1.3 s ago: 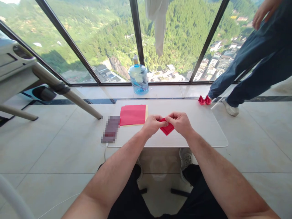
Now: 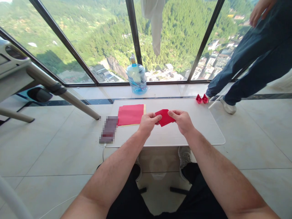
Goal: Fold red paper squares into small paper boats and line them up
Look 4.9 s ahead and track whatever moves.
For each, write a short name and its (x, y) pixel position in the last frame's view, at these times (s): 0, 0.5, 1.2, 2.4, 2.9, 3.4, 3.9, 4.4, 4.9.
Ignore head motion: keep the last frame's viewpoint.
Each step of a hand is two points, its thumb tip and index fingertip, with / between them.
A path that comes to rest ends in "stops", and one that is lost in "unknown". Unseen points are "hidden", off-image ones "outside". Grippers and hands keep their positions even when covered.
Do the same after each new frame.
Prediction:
left hand: (164, 116)/(158, 120) (165, 117)/(162, 120) (163, 117)/(161, 112) (159, 118)/(159, 112) (159, 115)/(158, 113) (157, 115)/(157, 111) (158, 115)/(157, 112) (157, 115)/(157, 112) (156, 116)/(156, 114)
right hand: (168, 112)/(168, 114) (169, 112)/(171, 117) (166, 115)/(168, 116) (168, 115)/(169, 112) (168, 116)/(166, 115) stops

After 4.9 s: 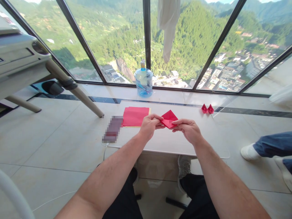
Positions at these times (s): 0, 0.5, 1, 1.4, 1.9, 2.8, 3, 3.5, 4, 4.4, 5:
left hand: (162, 121)/(162, 119) (166, 120)/(161, 120) (171, 123)/(168, 121) (171, 120)/(169, 121) (170, 120)/(168, 122) (171, 124)/(168, 123) (168, 122)/(166, 122) (167, 120)/(165, 119) (170, 120)/(168, 121) (172, 121)/(169, 121) (172, 122)/(170, 121)
right hand: (176, 124)/(174, 124) (175, 124)/(172, 125) (171, 122)/(170, 122) (171, 121)/(170, 120) (171, 121)/(171, 120) (169, 123)/(169, 123) (170, 122)/(172, 124) (172, 120)/(174, 122) stops

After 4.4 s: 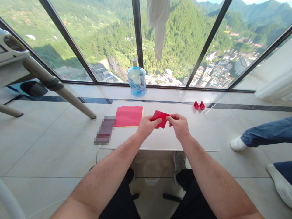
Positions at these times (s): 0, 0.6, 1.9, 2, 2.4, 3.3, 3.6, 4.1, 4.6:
folded red paper: (161, 119) (161, 119) (165, 116) (166, 115) (168, 115) (164, 111) (163, 115) (166, 118) (164, 117)
left hand: (164, 119)/(162, 119) (164, 120)/(163, 119) (165, 119)/(163, 119) (165, 117)/(162, 119) (162, 114)/(160, 117) (163, 119)/(165, 118) (160, 114)/(158, 114) (163, 120)/(163, 118) (160, 117)/(160, 115)

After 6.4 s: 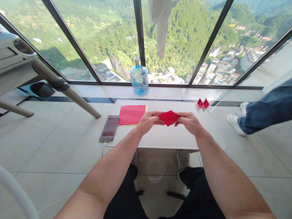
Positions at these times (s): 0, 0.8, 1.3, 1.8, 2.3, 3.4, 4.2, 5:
folded red paper: (169, 118) (168, 119) (168, 121) (164, 119) (164, 117) (161, 117) (163, 118) (163, 118)
left hand: (162, 119)/(166, 114) (162, 118)/(166, 114) (160, 117)/(161, 117) (166, 118)/(161, 112) (163, 116)/(159, 111) (168, 117)/(166, 117) (162, 113)/(159, 114) (159, 111)/(157, 114)
right hand: (176, 119)/(170, 115) (175, 119)/(170, 115) (175, 120)/(171, 118) (173, 122)/(166, 121) (168, 118)/(168, 118) (168, 118)/(169, 120) stops

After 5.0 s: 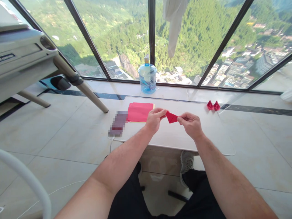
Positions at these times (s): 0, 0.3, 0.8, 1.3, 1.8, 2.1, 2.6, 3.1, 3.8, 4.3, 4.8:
folded red paper: (172, 117) (172, 116) (172, 115) (171, 113) (170, 116) (170, 116) (174, 116) (172, 118) (177, 114) (183, 111) (184, 110)
left hand: (169, 110)/(166, 112) (175, 116)/(173, 115) (176, 117)/(174, 115) (176, 117)/(171, 115) (175, 115)/(174, 115) (177, 116)/(174, 114) (175, 120)/(176, 115) (171, 121)/(174, 113) (175, 114)/(177, 112) (178, 112)/(180, 106) (178, 113)/(180, 103)
right hand: (177, 117)/(178, 120) (177, 117)/(178, 120) (177, 116)/(178, 120) (176, 117)/(176, 120) (172, 120)/(172, 121) (171, 120)/(173, 121) (174, 119)/(173, 116) (175, 119)/(173, 116) (179, 113)/(178, 114) (182, 111)/(183, 109) (184, 110)/(186, 107)

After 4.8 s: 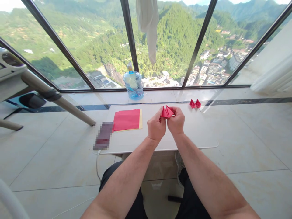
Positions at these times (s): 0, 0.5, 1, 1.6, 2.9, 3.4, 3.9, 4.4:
folded red paper: (167, 112) (166, 113) (165, 112) (163, 113) (158, 115) (158, 120) (156, 117) (155, 115)
left hand: (162, 116)/(162, 107) (162, 117)/(163, 107) (159, 116)/(161, 107) (160, 116)/(161, 109) (163, 117)/(160, 114) (162, 120)/(160, 121) (157, 117)/(154, 114) (156, 114)/(153, 115)
right hand: (167, 113)/(169, 109) (165, 112)/(165, 111) (163, 111)/(163, 111) (167, 113)/(166, 112) (160, 114)/(161, 113) (157, 117)/(159, 116) (159, 116)/(162, 116) (157, 118)/(160, 120)

